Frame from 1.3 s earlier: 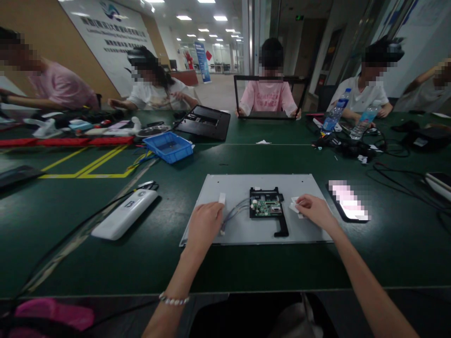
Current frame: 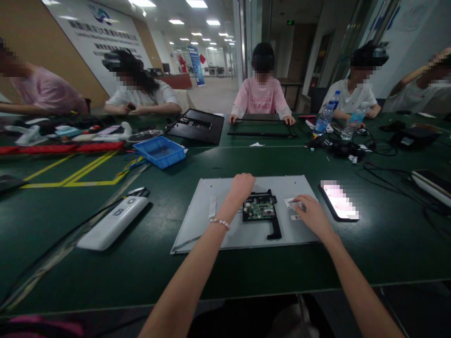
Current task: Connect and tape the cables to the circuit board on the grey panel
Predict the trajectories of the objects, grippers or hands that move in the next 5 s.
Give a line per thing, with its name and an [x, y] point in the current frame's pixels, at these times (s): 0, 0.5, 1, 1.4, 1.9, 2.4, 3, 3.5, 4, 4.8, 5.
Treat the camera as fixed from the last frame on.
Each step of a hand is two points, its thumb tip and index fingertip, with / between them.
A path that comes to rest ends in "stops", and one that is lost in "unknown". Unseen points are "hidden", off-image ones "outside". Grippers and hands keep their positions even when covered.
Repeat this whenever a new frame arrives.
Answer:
small white tape piece: [244, 191] [252, 184] [252, 184] [252, 184] [252, 184] [252, 184] [252, 184] hidden hidden hidden hidden
left hand: [251, 183]/[251, 186] [237, 196]/[230, 181] [229, 209]/[217, 193] [229, 202]/[215, 187] [258, 209]/[248, 184] [251, 205]/[244, 188] [252, 204]/[244, 189] [248, 200]/[242, 186] [213, 200]/[218, 193] [221, 195]/[225, 189] [239, 197]/[240, 184]
right hand: [297, 206]/[293, 202] [290, 212]/[289, 196] [288, 215]/[288, 195] [288, 214]/[290, 194] [288, 214]/[290, 193] [289, 215]/[293, 192] [256, 187]/[254, 184] [273, 185]/[272, 186] [295, 197]/[287, 194] [299, 198]/[297, 196] [290, 196]/[286, 191]

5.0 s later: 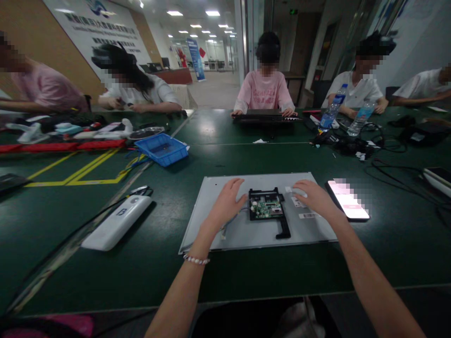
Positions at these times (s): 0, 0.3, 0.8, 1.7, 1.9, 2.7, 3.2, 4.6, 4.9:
white tape piece: hidden hidden hidden hidden hidden [303, 202] [287, 207] stops
left hand: [245, 196]/[245, 182] [264, 219]/[267, 199] [263, 221]/[266, 204] [262, 221]/[266, 205] [263, 221]/[266, 203] [264, 220]/[268, 202] [279, 222]/[286, 209] [275, 215]/[279, 199] [273, 213]/[278, 200]
right hand: [297, 195]/[292, 189] [292, 193]/[287, 192] [270, 186]/[269, 189] [261, 190]/[257, 191] [272, 189]/[267, 188] [306, 203]/[304, 202] [293, 205]/[292, 202] [305, 202]/[299, 194] [290, 210]/[286, 206]

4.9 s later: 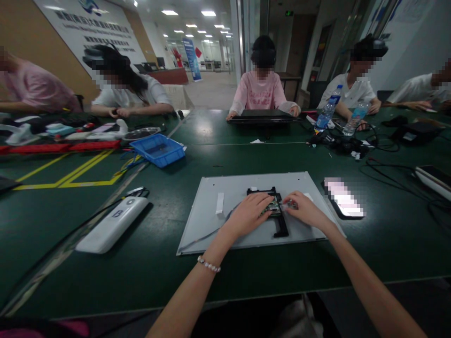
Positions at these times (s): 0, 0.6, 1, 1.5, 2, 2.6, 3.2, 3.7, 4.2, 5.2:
white tape piece: [285, 207] [282, 207] [278, 206] [273, 205] [274, 204] [271, 204] [282, 208] stops
left hand: [270, 212]/[275, 199] [276, 217]/[282, 207] [278, 219]/[283, 211] [253, 201]/[261, 197] [250, 203]/[256, 200] [250, 205]/[257, 203] [269, 211]/[275, 207] [277, 214]/[283, 211] [277, 214]/[286, 204] [277, 215]/[285, 205]
right hand: [288, 209]/[284, 205] [285, 207]/[282, 206] [285, 209]/[281, 206] [292, 201]/[286, 199] [276, 203]/[277, 200] [274, 201]/[274, 201] [285, 207]/[283, 208] stops

